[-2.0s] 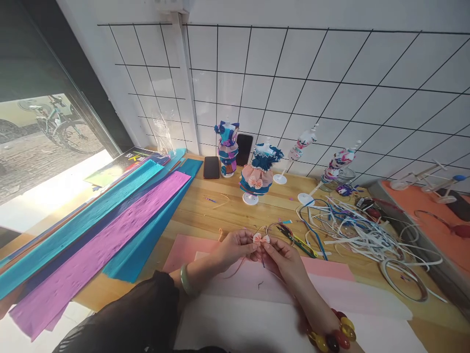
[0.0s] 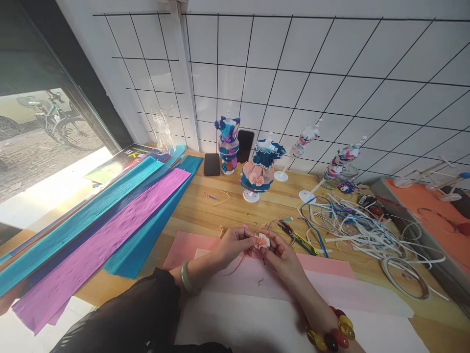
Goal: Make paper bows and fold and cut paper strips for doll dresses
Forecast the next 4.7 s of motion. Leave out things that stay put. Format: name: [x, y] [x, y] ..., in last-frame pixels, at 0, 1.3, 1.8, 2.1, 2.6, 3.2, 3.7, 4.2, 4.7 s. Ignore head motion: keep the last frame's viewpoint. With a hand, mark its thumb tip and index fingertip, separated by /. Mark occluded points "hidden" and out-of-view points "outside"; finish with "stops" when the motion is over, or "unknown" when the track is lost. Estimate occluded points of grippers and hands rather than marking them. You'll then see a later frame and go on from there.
small pink paper bow: [261, 241] [260, 246] [260, 247] [260, 246] [261, 243] [263, 243] [261, 243] [262, 242] [267, 228]
left hand: [260, 239]/[258, 245] [260, 243]/[258, 246] [260, 245]/[258, 246] [260, 243]/[256, 245] [260, 238]/[257, 239] [251, 216]/[248, 215] [260, 198]/[255, 196] [267, 191]/[259, 196] [266, 192]/[258, 196]
right hand: [260, 247]/[259, 232] [261, 245]/[260, 233] [264, 243]/[260, 234] [264, 245]/[259, 241] [268, 245]/[263, 245] [267, 245]/[263, 247] [266, 244]/[261, 245] [266, 242]/[263, 245] [272, 230]/[270, 230]

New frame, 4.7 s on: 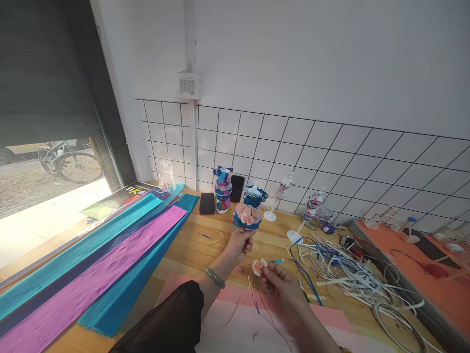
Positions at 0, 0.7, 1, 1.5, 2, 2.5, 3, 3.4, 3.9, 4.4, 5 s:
small pink paper bow: [259, 267] [256, 230] [255, 230] [253, 226] [253, 223] [255, 227] stops
right hand: [263, 268]/[262, 269] [258, 229]/[257, 229] [258, 229]/[257, 229] [256, 230]/[256, 230] [257, 228]/[254, 231] [259, 228]/[255, 230] stops

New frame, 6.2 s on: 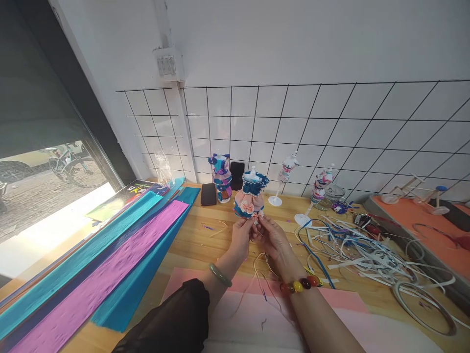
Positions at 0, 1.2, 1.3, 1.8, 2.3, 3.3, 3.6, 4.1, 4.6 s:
right hand: [260, 217]/[258, 220] [261, 216]/[263, 210] [261, 216]/[264, 210] [261, 216]/[264, 208] [262, 215]/[261, 212] stops

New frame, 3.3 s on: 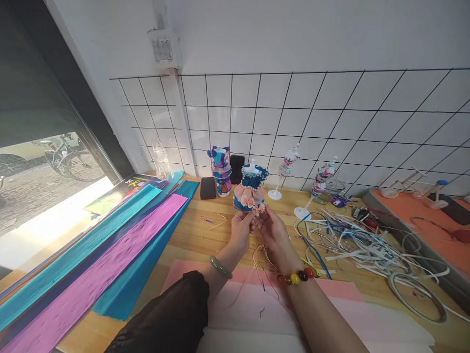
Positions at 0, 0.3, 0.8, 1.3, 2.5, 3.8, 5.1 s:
small pink paper bow: [258, 209] [259, 209] [258, 210] [258, 210] [244, 211] [257, 207] [261, 204]
left hand: [257, 211]/[254, 216] [257, 210]/[254, 215] [257, 210]/[254, 215] [254, 211]/[251, 217] [222, 206]/[231, 212] [225, 206]/[233, 212] [227, 206]/[233, 211]
right hand: [265, 207]/[261, 209] [260, 210]/[259, 206] [261, 209]/[259, 208] [265, 208]/[261, 208] [251, 164]/[245, 164] [265, 153]/[268, 159] [262, 196]/[262, 199]

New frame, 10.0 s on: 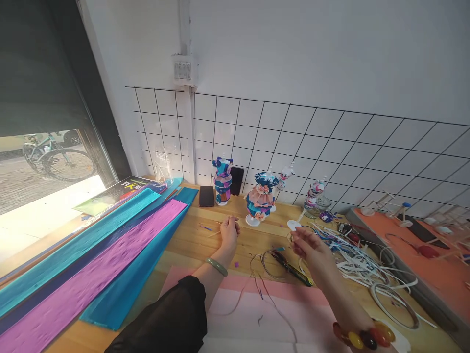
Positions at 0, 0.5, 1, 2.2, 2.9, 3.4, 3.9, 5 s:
thin pale paper strip: [235, 307] [235, 307] hidden [241, 286] [235, 299] [262, 296] [290, 293] hidden
thin pale paper strip: [286, 322] [286, 322] hidden [261, 283] [265, 265] hidden hidden hidden
left hand: [234, 217]/[238, 221] [238, 218]/[241, 223] [248, 230]/[246, 227] [249, 259]/[249, 257] [246, 252]/[247, 252] [245, 253]/[246, 253] [246, 256]/[247, 255] [242, 250]/[244, 242]
right hand: [293, 237]/[295, 231] [280, 278]/[292, 295] [276, 307]/[287, 319] [274, 298]/[272, 298] [292, 280]/[288, 282] unknown

